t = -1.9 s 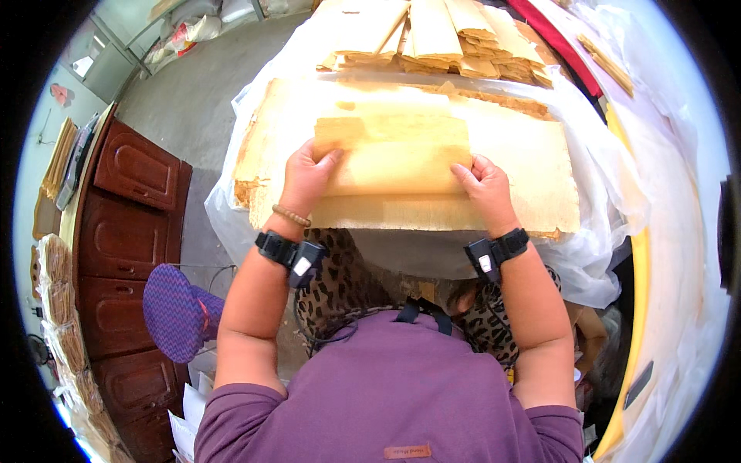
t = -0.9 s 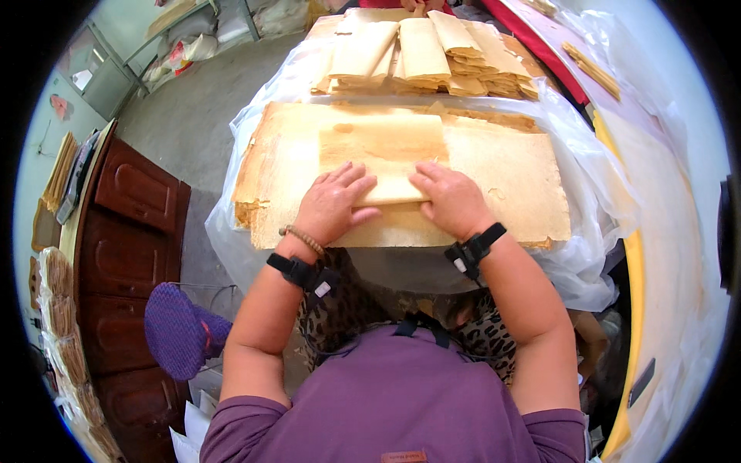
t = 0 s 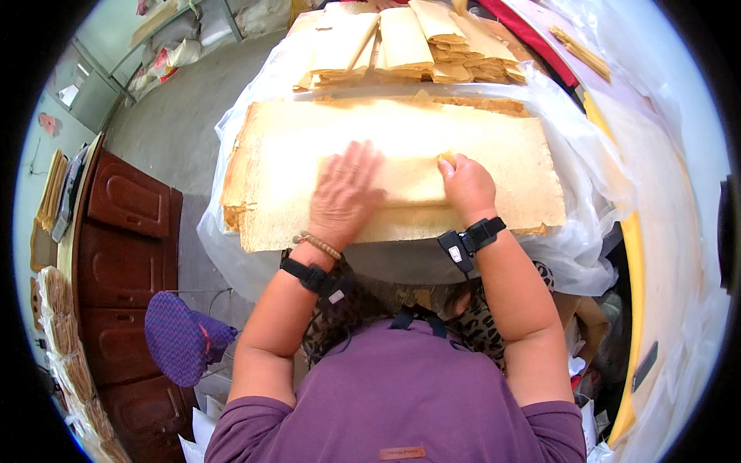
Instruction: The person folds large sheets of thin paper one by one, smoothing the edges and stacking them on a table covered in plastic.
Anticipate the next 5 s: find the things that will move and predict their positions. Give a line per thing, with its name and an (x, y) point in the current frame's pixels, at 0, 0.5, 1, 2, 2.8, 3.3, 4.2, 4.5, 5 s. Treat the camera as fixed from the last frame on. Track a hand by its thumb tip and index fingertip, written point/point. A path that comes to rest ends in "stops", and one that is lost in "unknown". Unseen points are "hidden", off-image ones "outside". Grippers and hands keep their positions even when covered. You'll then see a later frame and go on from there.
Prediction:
thin tan paper sheet: (394, 181) (387, 181) (399, 73) (383, 36) stops
thin tan paper sheet: (396, 145) (396, 145) (396, 145) (396, 145) (396, 145) (396, 145) (396, 145) (401, 164) (387, 170)
left hand: (380, 191)/(368, 156) (369, 210)/(364, 168) (345, 99)/(343, 94) (348, 292)/(354, 279) (329, 285)/(333, 274) (344, 280)/(347, 271) (345, 287)/(350, 276) (280, 221)/(290, 227) (213, 205)/(219, 206)
right hand: (440, 161)/(453, 168) (410, 195)/(421, 158) (481, 190)/(492, 166) (478, 187)/(491, 163) (516, 249)/(517, 251) (511, 243)/(513, 248) (524, 238)/(530, 246) (530, 245)/(530, 242) (512, 231)/(492, 244)

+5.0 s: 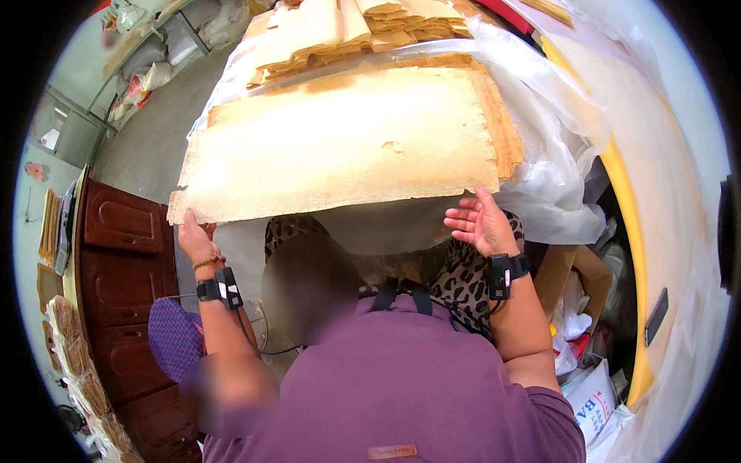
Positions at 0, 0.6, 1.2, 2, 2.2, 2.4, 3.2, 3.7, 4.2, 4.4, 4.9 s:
thin tan paper sheet: (342, 145) (400, 120) (420, 132) (453, 2) (379, 66) (383, 136) (390, 125) (389, 122) (395, 132) (394, 131) (400, 132)
left hand: (190, 207)/(197, 207) (442, 139)/(448, 122) (413, 158)/(407, 129) (330, 157)/(320, 126) (346, 209)/(352, 178) (297, 225)/(311, 199) (336, 137)/(324, 148) (363, 144)/(360, 117) (329, 131)/(331, 138) (335, 132)/(326, 138) (410, 153)/(399, 117)
right hand: (480, 185)/(462, 202) (480, 184)/(462, 185) (478, 175)/(465, 184) (452, 32)/(462, 34) (426, 129)/(401, 125) (446, 183)/(424, 174) (440, 134)/(455, 127) (426, 159)/(417, 130) (452, 115)/(454, 121) (443, 107)/(457, 113) (425, 109)/(439, 98)

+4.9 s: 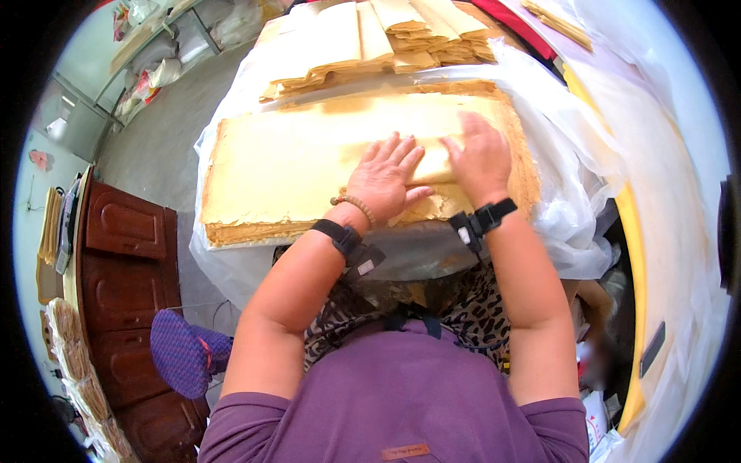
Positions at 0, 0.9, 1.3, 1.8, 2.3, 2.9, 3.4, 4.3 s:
thin tan paper sheet: (417, 160) (389, 41) (354, 23) stops
bunch of large tan paper sheets: (330, 156) (330, 156) (330, 156) (330, 156) (330, 156) (395, 156) (396, 145) (385, 137)
left hand: (427, 184)/(418, 145) (342, 72)/(345, 65) (332, 68)/(323, 55) (430, 228)/(439, 181) (422, 222)/(438, 186) (428, 196)/(436, 178) (413, 155)/(407, 147) (399, 156)/(395, 151)
right hand: (445, 139)/(460, 126) (488, 147)/(485, 135) (485, 145)/(481, 134) (527, 203)/(510, 198) (506, 242)/(495, 238) (510, 243)/(499, 238) (508, 245)/(497, 239) (528, 194)/(517, 203)

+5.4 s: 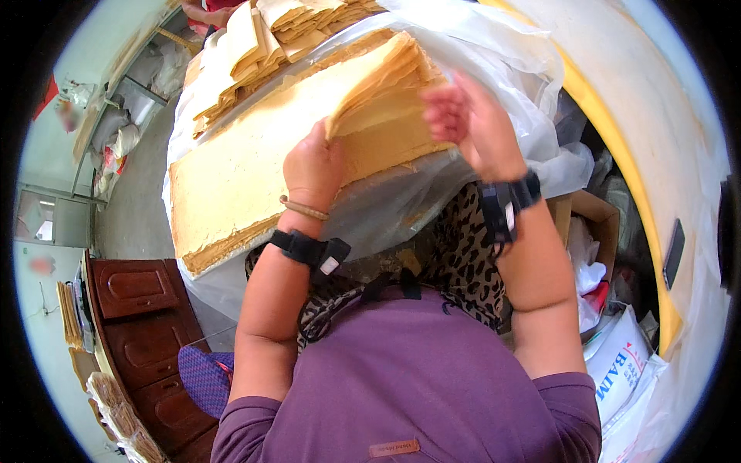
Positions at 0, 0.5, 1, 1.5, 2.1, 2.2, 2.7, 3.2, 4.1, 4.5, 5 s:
bunch of large tan paper sheets: (307, 127) (283, 98) (285, 162) (269, 150) (231, 140) (248, 137) (296, 144) (303, 143) (302, 139) (303, 151) (263, 172)
left hand: (334, 139)/(329, 119) (298, 130)/(300, 126) (340, 196)/(338, 168) (191, 226)/(193, 213) (125, 200)/(122, 179) (134, 187)/(131, 168) (263, 152)/(252, 132) (263, 177)/(249, 154) (263, 199)/(273, 181) (268, 217)/(278, 195) (262, 225)/(264, 205)
right hand: (452, 78)/(427, 97) (404, 173)/(389, 162) (407, 143)/(392, 147) (444, 65)/(423, 77) outside outside (360, 108)/(363, 81) (354, 117)/(358, 88) (443, 144)/(419, 150) (432, 148)/(438, 129) (447, 131)/(446, 105)

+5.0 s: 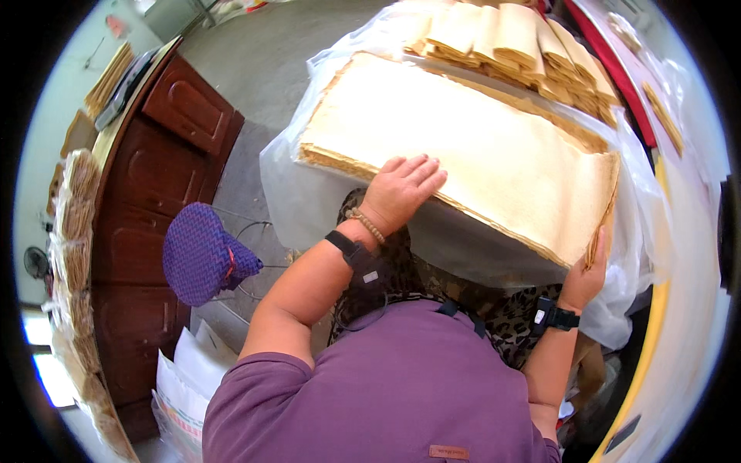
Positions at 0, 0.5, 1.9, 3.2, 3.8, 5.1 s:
bunch of large tan paper sheets: (463, 145) (461, 152) (491, 162) (514, 163) (527, 173) (528, 166)
left hand: (419, 180)/(440, 169) (356, 149)/(367, 142) (330, 100)/(337, 79) (465, 225)/(504, 189) (464, 221)/(507, 181) (563, 235)/(561, 212)
right hand: (589, 246)/(602, 230) (449, 212)/(468, 162) (433, 190)/(441, 160) (594, 195)/(594, 179) (604, 213)/(591, 219) (595, 242)/(589, 230)

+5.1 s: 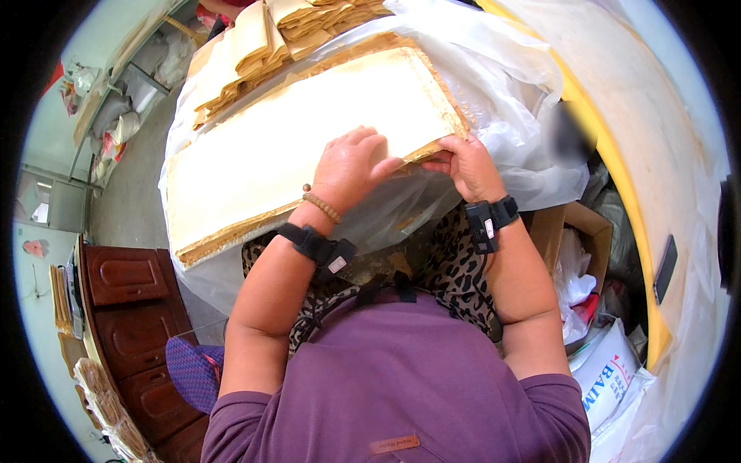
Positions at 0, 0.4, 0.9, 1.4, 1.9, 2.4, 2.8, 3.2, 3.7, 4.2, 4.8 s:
thin tan paper sheet: (313, 139) (312, 140) (253, 146) (243, 165) (239, 150) (124, 208) (197, 132) (310, 154) (292, 164) (308, 170) (353, 117)
left hand: (396, 156)/(383, 137) (399, 123)/(394, 129) (212, 180)/(220, 176) (228, 207)/(225, 218) (250, 174)/(236, 161) (75, 228)/(76, 221) (237, 157)/(239, 141) (285, 218)/(275, 202) (239, 229)/(248, 229) (301, 276)/(321, 270) (306, 166)/(307, 158)
right hand: (438, 131)/(432, 124) (433, 130)/(434, 128) (438, 134)/(442, 128) (290, 162)/(313, 168) (274, 140)/(275, 148) (289, 167)/(283, 143) (319, 90)/(303, 123) (363, 100)/(367, 93) (302, 223)/(297, 175) (356, 198)/(339, 187) (410, 151)/(409, 140)

